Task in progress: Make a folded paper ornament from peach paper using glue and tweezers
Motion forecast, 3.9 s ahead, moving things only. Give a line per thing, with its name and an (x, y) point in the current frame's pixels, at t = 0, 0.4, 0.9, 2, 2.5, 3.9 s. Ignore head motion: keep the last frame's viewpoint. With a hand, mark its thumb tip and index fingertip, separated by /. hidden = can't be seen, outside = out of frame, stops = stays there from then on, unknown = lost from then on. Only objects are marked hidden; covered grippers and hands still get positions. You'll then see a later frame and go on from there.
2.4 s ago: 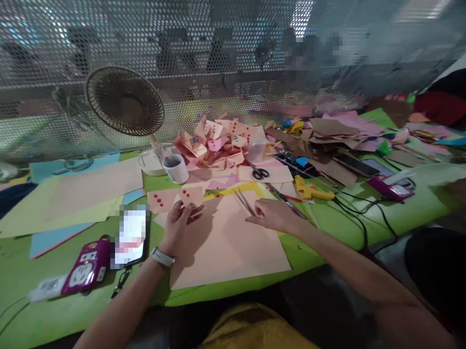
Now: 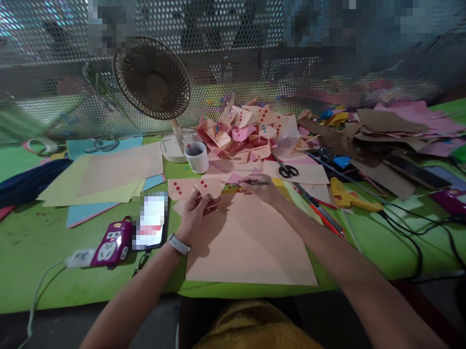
metal tweezers: (253, 182) (252, 184) (253, 184) (246, 191) (246, 191) (255, 183)
small folded peach paper with red dots: (208, 188) (209, 188) (210, 188) (214, 192) (214, 193) (218, 196)
left hand: (212, 195)/(209, 197) (213, 195)/(211, 196) (213, 195)/(211, 195) (220, 199)/(217, 198) (220, 199)/(218, 199) (219, 199)/(219, 203)
right hand: (239, 185)/(238, 185) (240, 188)/(237, 187) (240, 186)/(239, 188) (233, 193)/(231, 193) (233, 194)/(231, 196) (237, 180)/(235, 179)

